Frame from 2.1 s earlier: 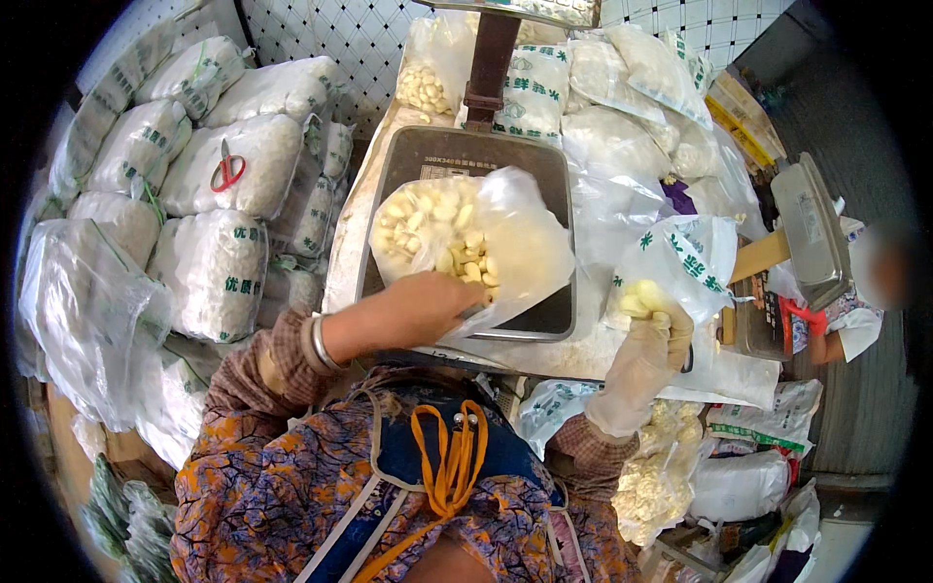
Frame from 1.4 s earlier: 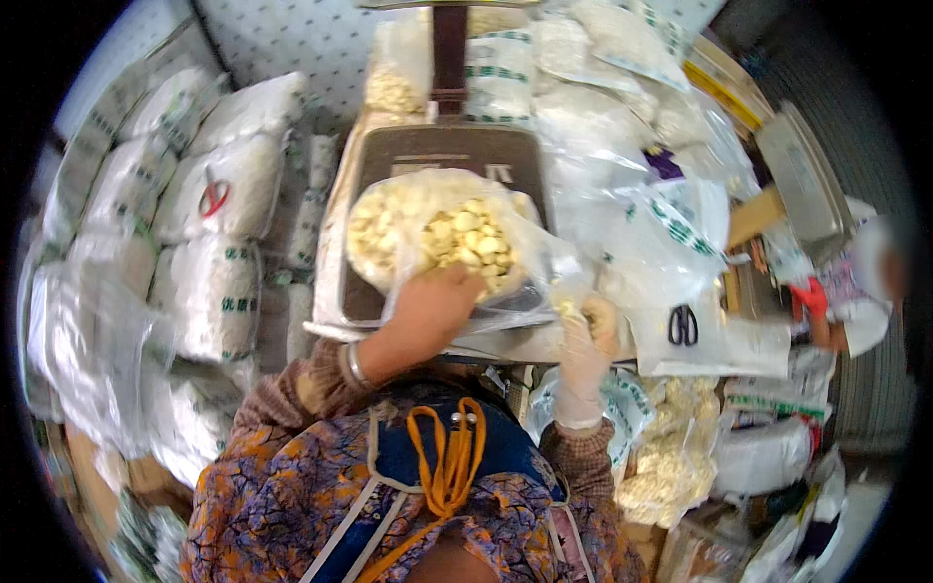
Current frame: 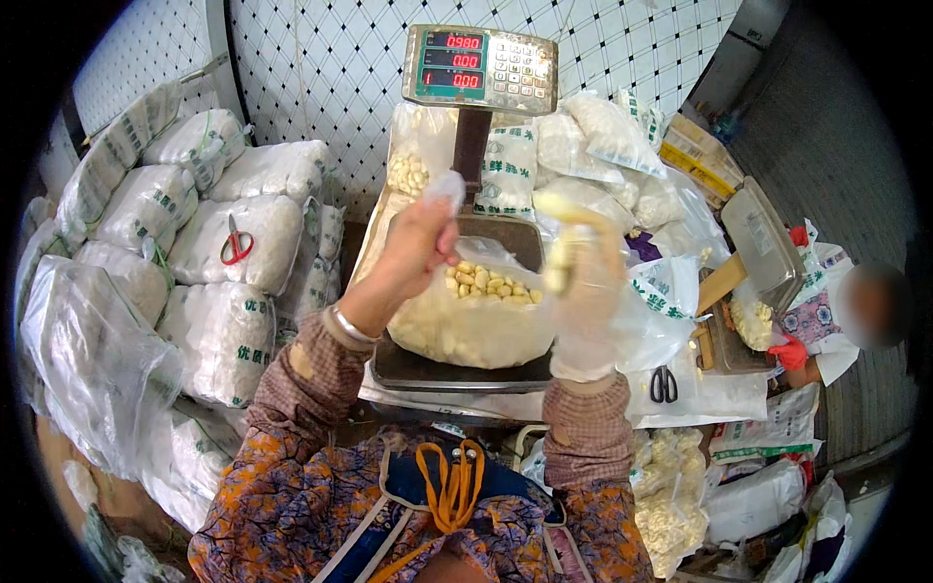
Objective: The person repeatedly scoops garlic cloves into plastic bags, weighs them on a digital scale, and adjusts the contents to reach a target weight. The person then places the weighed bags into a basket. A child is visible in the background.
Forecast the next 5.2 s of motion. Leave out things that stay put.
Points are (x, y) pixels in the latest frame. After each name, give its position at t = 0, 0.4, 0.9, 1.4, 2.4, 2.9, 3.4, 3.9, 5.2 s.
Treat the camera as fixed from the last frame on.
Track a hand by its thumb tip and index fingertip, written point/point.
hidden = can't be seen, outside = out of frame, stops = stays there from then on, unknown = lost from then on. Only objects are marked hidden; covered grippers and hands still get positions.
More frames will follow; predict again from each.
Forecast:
clear plastic bag of garlic cloves: (471, 310) (459, 328) (460, 323) (459, 317) (455, 318) (447, 312) (437, 312) (457, 316) (459, 332)
left hand: (466, 211)/(488, 216) (469, 256)/(474, 245) (448, 212)/(469, 249) (468, 250)/(472, 231) (451, 332)/(441, 358) (481, 387)/(468, 374) (485, 380)/(484, 362) (446, 323)/(429, 347) (445, 290)/(454, 283)
right hand: (564, 231)/(552, 217) (447, 249)/(435, 217) (469, 244)/(472, 231) (485, 228)/(466, 237) (504, 235)/(494, 237) (480, 234)/(479, 231) (454, 274)/(459, 270) (495, 232)/(491, 245) (483, 243)/(483, 256)

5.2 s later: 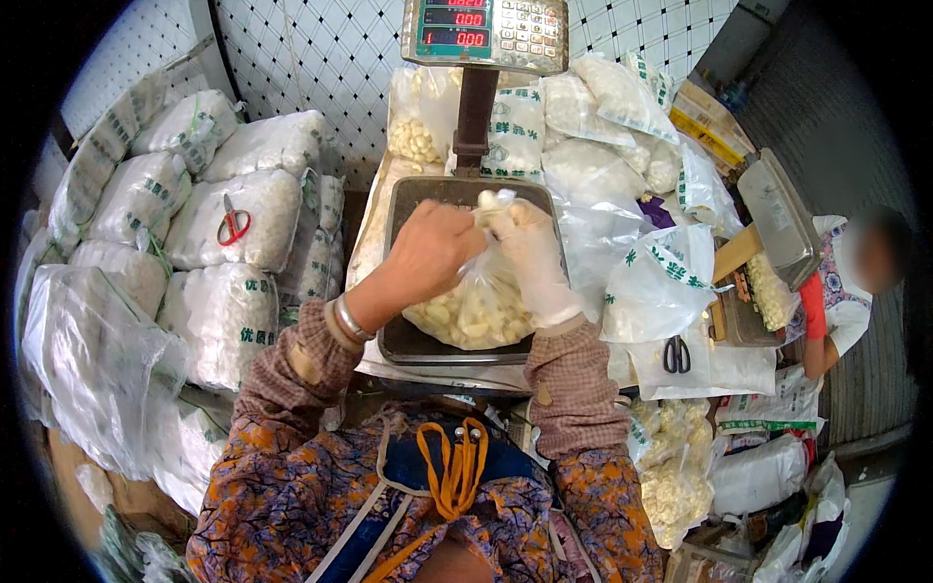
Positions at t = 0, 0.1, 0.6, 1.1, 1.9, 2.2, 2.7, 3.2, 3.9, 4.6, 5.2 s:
clear plastic bag of garlic cloves: (471, 303) (476, 288) (483, 294) (524, 491) outside outside hidden hidden hidden hidden hidden
clear plastic bag with handles: hidden hidden hidden hidden hidden hidden hidden hidden (601, 181) (585, 203) (634, 220)
left hand: (455, 259)/(465, 252) (436, 313)/(442, 307) (377, 283)/(382, 252) (507, 401)/(524, 379) (571, 566)/(579, 558) (570, 564)/(576, 554) (498, 524)/(510, 514) (389, 410)/(394, 398) (472, 245)/(477, 229) (568, 218)/(558, 213) (605, 175)/(620, 184)
right hand: (494, 209)/(493, 222) (508, 221)/(516, 236) (458, 316)/(480, 283) (548, 480)/(555, 474) outside outside (556, 505)/(548, 502) (593, 267)/(597, 259) (619, 196)/(622, 198) (610, 232)/(584, 223) (672, 282)/(682, 266)

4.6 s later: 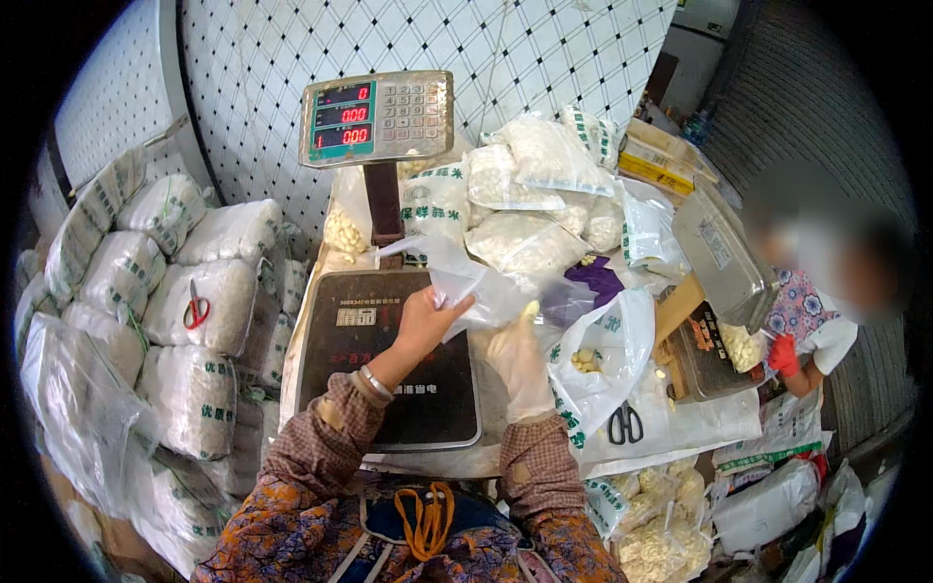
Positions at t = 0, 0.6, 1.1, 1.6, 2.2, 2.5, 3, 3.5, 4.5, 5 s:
clear plastic bag with handles: (488, 284) (530, 298) (476, 343) (449, 338) (403, 327) (402, 326) (401, 321) (375, 314) (342, 332) (413, 336)
left hand: (468, 303)/(463, 298) (512, 250)/(532, 256) (481, 359)/(496, 333) (393, 310)/(391, 313) (382, 354)/(376, 347) (321, 322)/(316, 325) (367, 359)/(355, 351) (316, 343)/(270, 292) (203, 305)/(224, 275) (309, 348)/(316, 342)
right hand: (518, 311)/(492, 305) (552, 368)/(570, 346) (507, 362)/(500, 359) (453, 333)/(454, 330) (397, 341)/(401, 321) (452, 321)/(447, 322) (392, 336)/(397, 325) (462, 274)/(475, 265) (475, 309)/(484, 273) (519, 317)/(532, 307)

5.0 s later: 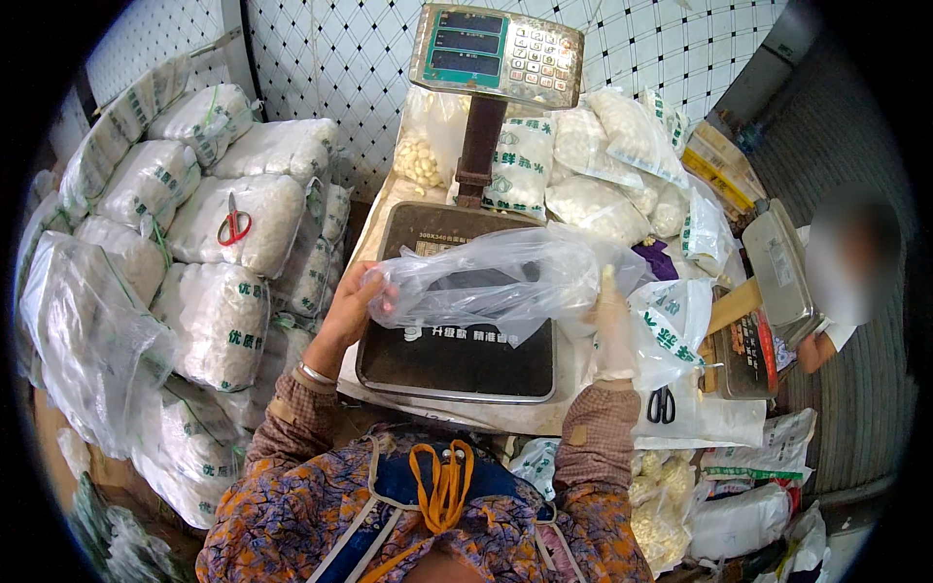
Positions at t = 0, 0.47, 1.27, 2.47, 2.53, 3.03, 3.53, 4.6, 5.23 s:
clear plastic bag with handles: (496, 281) (482, 283) (507, 277) (496, 268) (494, 268) (499, 301) (472, 307) (463, 318) (459, 312)
opened white garlic pouch with green print: (669, 332) (669, 332) (657, 324) (525, 309) (523, 312) (544, 288) (528, 230) (409, 205) (638, 199)
left hand: (383, 278)/(388, 273) (392, 276)/(390, 263) (403, 265)/(399, 260) (449, 412)/(457, 366) (464, 404)/(468, 357) (477, 277)/(462, 266) (409, 212)/(416, 211) (356, 226)/(364, 209) (392, 225)/(400, 217)
right hand: (597, 282)/(606, 275) (567, 295)/(571, 269) (697, 322)/(701, 303) (591, 344)/(614, 310) (601, 329)/(620, 305) (626, 301)/(642, 266) (611, 171)/(613, 168) (441, 124)/(406, 106) (763, 217)/(762, 210)

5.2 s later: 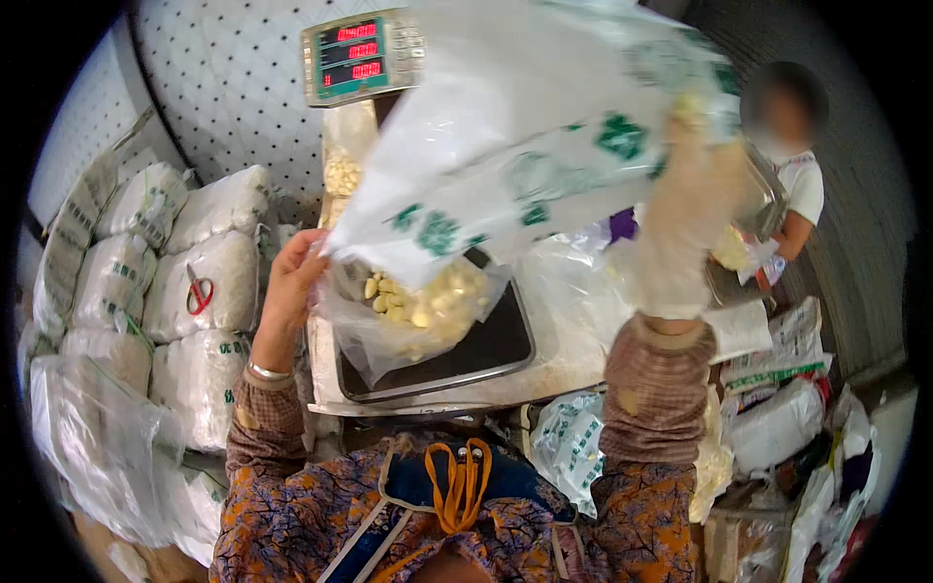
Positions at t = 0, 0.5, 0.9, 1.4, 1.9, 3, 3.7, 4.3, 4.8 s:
clear plastic bag with handles: (415, 306) (414, 290) (416, 292) (392, 294) (412, 297) (418, 265) (430, 278) (420, 277) (414, 274)
opened white garlic pouch with green print: (532, 138) (715, 396) (595, 451) hidden hidden hidden hidden hidden hidden
left hand: (327, 246)/(333, 236) (317, 266)/(318, 240) (408, 322)/(412, 304) (397, 324)/(394, 307) (360, 325)/(355, 297) (334, 249)/(325, 239) (352, 271)/(339, 247) (387, 297)/(387, 286) (391, 282)/(381, 260)
right hand: (668, 109)/(669, 105) (801, 410)/(803, 402) (681, 435)/(704, 428) (403, 262)/(397, 210) (480, 208)/(484, 185) (457, 297)/(460, 263) (557, 235)/(561, 218) (420, 264)/(419, 250) (406, 257)/(409, 237)

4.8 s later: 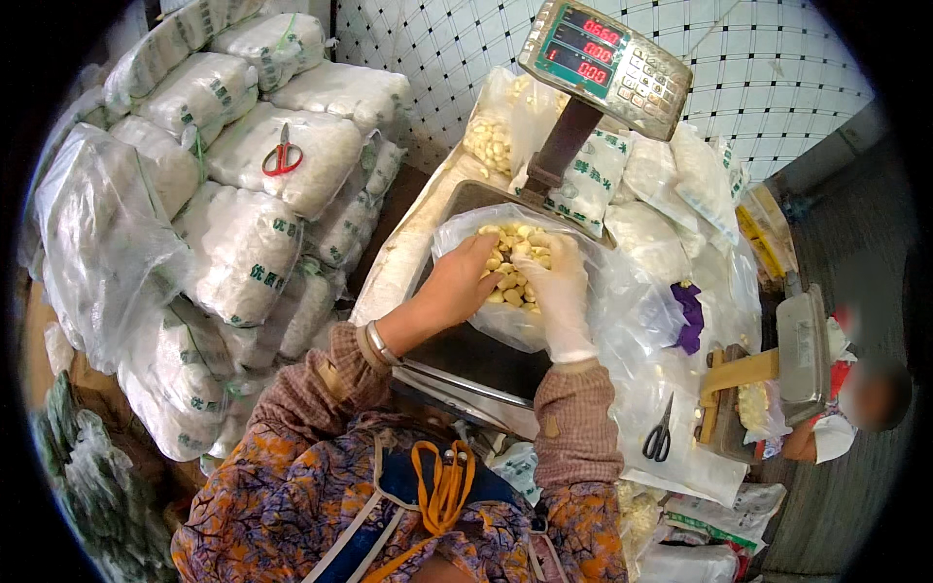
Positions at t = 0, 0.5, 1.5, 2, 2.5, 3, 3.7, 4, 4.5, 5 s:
large clear plastic sack: (106, 236) (106, 236) (106, 236) (106, 236) (106, 236) (83, 217) (76, 239) stops
full white garlic pouch with green print: hidden hidden hidden hidden hidden hidden (108, 259) (150, 315) (158, 285) (143, 286)
left hand: (499, 273)/(502, 247) (518, 300)/(538, 272) (558, 314)/(564, 264) (531, 298)/(515, 265) (116, 303)/(135, 307) (98, 269)/(97, 248) (90, 307)/(83, 299) (138, 331)/(142, 309) (135, 295)/(127, 277) (118, 272)/(116, 260)
right hand: (523, 259)/(534, 242) (546, 292)/(546, 282) (577, 477)/(580, 465) (541, 443)/(522, 423) (336, 396)/(327, 385) (111, 267)/(104, 260) (133, 290)/(117, 281) (158, 307)/(152, 281) (181, 244)/(178, 218) (145, 233)/(148, 228)

